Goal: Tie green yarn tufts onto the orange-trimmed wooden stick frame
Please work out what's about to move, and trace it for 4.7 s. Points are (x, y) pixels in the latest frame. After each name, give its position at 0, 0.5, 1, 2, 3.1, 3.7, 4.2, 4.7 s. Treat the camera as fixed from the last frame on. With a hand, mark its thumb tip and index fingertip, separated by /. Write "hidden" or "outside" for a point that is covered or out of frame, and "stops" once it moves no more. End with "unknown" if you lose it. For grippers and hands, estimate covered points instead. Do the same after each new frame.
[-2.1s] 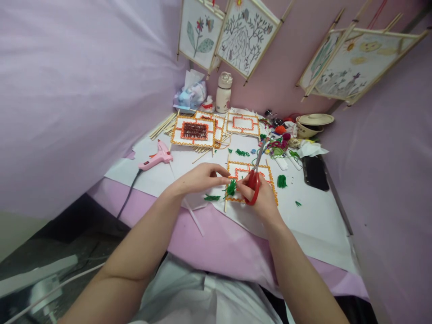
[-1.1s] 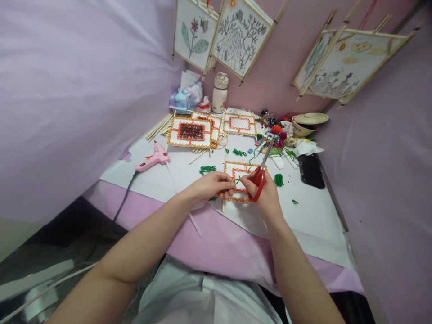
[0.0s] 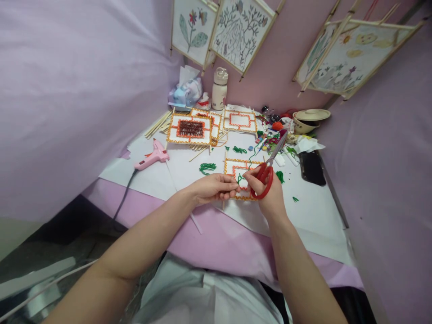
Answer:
red-handled scissors: (267, 167) (263, 167) (266, 166) (266, 170) (238, 181) (240, 180) (236, 179) (235, 181)
small bunch of green yarn: (239, 181) (239, 184) (240, 181) (243, 179) (220, 154) (227, 156) (223, 156) (224, 156)
left hand: (242, 187)/(239, 191) (239, 188)/(237, 192) (238, 186)/(235, 191) (243, 176)/(243, 176) (221, 156)/(220, 157) (227, 162)/(226, 164) (222, 159)/(223, 162) (221, 161)/(223, 164)
right hand: (246, 175)/(250, 175) (245, 180)/(250, 176) (244, 181)/(251, 176) (245, 176)/(256, 173) (244, 178)/(227, 199) (244, 174)/(231, 195) stops

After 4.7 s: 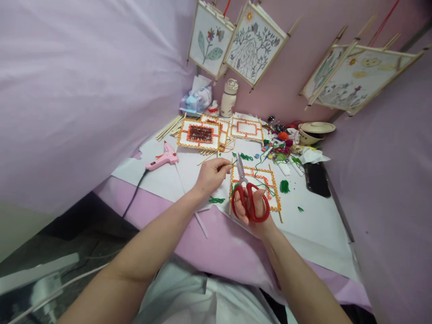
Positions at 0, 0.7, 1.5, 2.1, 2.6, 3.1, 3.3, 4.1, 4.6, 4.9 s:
red-handled scissors: (246, 186) (265, 179) (250, 187) (251, 184) (264, 180) (262, 182) (246, 191) (252, 189) (269, 181) (265, 182)
small bunch of green yarn: (234, 162) (218, 162) hidden hidden hidden hidden hidden hidden hidden hidden
small bunch of green yarn: (217, 200) (217, 200) (223, 199) (231, 194) (243, 187) (233, 169) (228, 164) (235, 167) (219, 163) hidden
left hand: (231, 166)/(233, 170) (214, 160)/(218, 161) (219, 197)/(222, 201) (221, 193)/(224, 197) (241, 191)/(246, 182) (232, 172)/(234, 172) (229, 165)/(228, 165) (230, 170)/(233, 172) (216, 161)/(220, 161) (219, 177)/(217, 175)
right hand: (264, 187)/(239, 199) (277, 180)/(252, 189) (236, 197)/(242, 191) (239, 192)/(245, 188) (248, 187)/(255, 184) (254, 187)/(247, 190) (249, 188)/(233, 206) (257, 181)/(245, 199) (268, 179)/(254, 191) (262, 180)/(250, 193)

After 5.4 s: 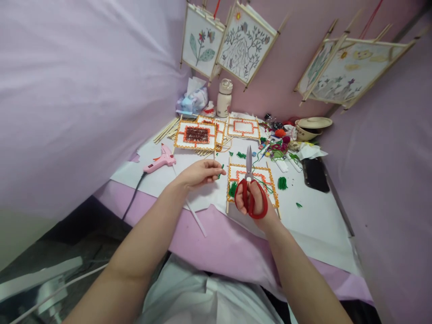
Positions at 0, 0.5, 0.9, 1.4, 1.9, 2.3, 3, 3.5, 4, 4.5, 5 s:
red-handled scissors: (249, 182) (237, 189) (238, 187) (294, 183) (307, 200) (318, 212) stops
short green yarn strand: (222, 168) (222, 163) (225, 165) (225, 167) (234, 173) (239, 180) (238, 182) (223, 189) (223, 198) stops
short green yarn strand: hidden hidden hidden hidden hidden hidden hidden hidden hidden (215, 167) (241, 170)
left hand: (223, 172)/(221, 171) (226, 166)/(223, 166) (227, 169)/(226, 170) (227, 169)/(227, 171) (237, 177)/(237, 178) (243, 186)/(242, 187) (235, 179)/(233, 182) (221, 189)/(223, 193) (217, 166)/(216, 165) (214, 167)/(216, 168) (232, 169)/(235, 164)
right hand: (252, 180)/(238, 195) (248, 184)/(231, 211) (248, 183)/(232, 207) (288, 184)/(283, 191) unknown

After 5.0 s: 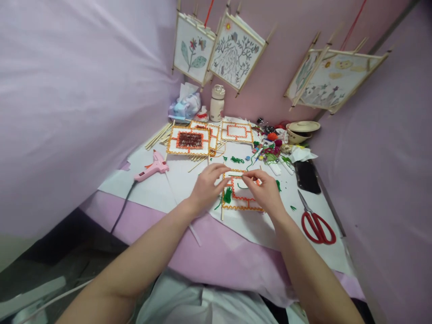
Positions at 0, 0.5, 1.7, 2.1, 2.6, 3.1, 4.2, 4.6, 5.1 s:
short green yarn strand: (236, 176) (239, 182) (239, 185) stops
left hand: (226, 176)/(229, 170) (236, 184)/(237, 181) (240, 185)/(239, 185) (239, 187)/(238, 189) (238, 189)/(238, 189) (237, 188)/(236, 189) (239, 186)/(237, 187) (240, 188)/(238, 190) (237, 185)/(235, 181)
right hand: (244, 176)/(242, 178) (245, 184)/(243, 186) (242, 188)/(240, 189) (242, 188)/(241, 190) (243, 189)/(243, 189) (243, 189)/(242, 191) (242, 188)/(241, 189) (244, 189)/(244, 193) (248, 188)/(246, 190)

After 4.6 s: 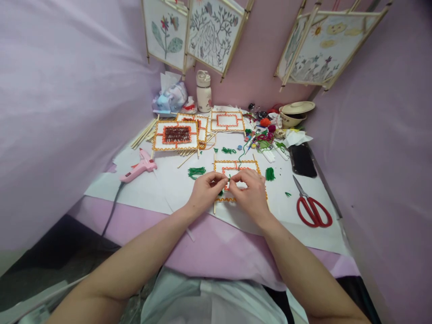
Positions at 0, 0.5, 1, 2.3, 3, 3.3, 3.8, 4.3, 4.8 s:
left hand: (228, 180)/(227, 182) (224, 177)/(223, 173) (229, 184)/(229, 182) (227, 184)/(227, 185) (222, 179)/(224, 183) (223, 177)/(225, 171) (226, 178)/(227, 180) (231, 180)/(228, 184) (232, 182)/(230, 187)
right hand: (233, 180)/(232, 185) (237, 179)/(234, 181) (233, 181)/(230, 183) (230, 179)/(230, 183) (234, 176)/(235, 182) (236, 173)/(236, 180) (230, 177)/(229, 183) (235, 177)/(229, 174) (232, 180)/(231, 184)

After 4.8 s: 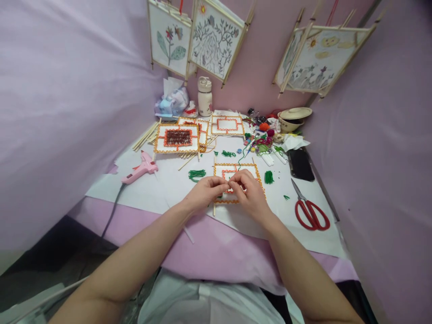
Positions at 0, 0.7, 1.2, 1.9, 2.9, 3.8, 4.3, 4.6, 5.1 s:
short green yarn strand: (228, 184) (233, 183) (253, 164) (235, 153) hidden hidden hidden hidden hidden
short green yarn strand: hidden hidden hidden hidden hidden hidden hidden (204, 171) (213, 164)
left hand: (231, 185)/(230, 190) (230, 189)/(231, 192) (211, 171)/(214, 174) (207, 169)/(210, 172) (181, 163)/(182, 162) (200, 172)/(201, 173) (201, 174)/(202, 176) (202, 173)/(203, 173) (198, 173)/(200, 175)
right hand: (232, 182)/(231, 186) (236, 177)/(237, 185) (258, 160)/(258, 165) (237, 150)/(238, 154) (229, 182)/(226, 182) (211, 170)/(208, 170) (209, 169)/(208, 172) (208, 170)/(206, 171) (221, 163)/(219, 166)

